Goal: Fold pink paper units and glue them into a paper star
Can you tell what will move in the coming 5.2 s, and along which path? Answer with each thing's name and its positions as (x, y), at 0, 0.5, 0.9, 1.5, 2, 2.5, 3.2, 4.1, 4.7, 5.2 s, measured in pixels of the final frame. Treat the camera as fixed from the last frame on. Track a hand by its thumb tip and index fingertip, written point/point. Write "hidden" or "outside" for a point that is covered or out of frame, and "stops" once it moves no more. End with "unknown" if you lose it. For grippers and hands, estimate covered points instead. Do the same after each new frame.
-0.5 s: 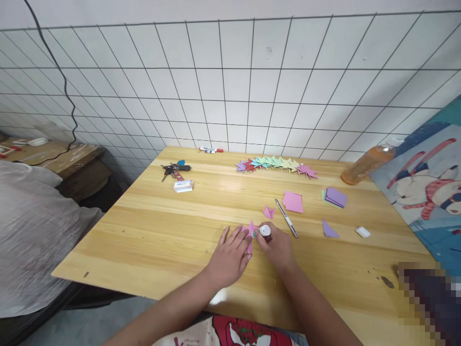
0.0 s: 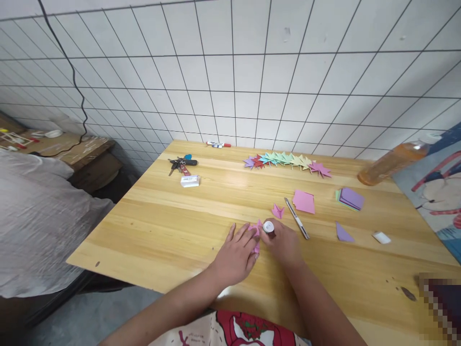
white and green glue stick: (267, 228) (273, 224) (276, 227) (270, 231) (272, 235) (271, 229) (272, 221) (337, 214) stops
left hand: (258, 254)/(262, 238) (259, 255)/(262, 238) (256, 252)/(262, 237) (254, 250)/(260, 233) (254, 250)/(260, 237) (255, 252)/(263, 237) (255, 252)/(264, 238) (249, 250)/(259, 237) (250, 247)/(259, 239) (253, 248)/(259, 236)
right hand: (261, 227)/(266, 230) (266, 222)/(271, 223) (270, 223)/(274, 225) (264, 230)/(268, 230) (267, 231)/(270, 232) (264, 228)/(269, 228) (268, 220)/(272, 221) (332, 217)/(340, 211) (293, 215)/(285, 202) (282, 220)/(279, 221)

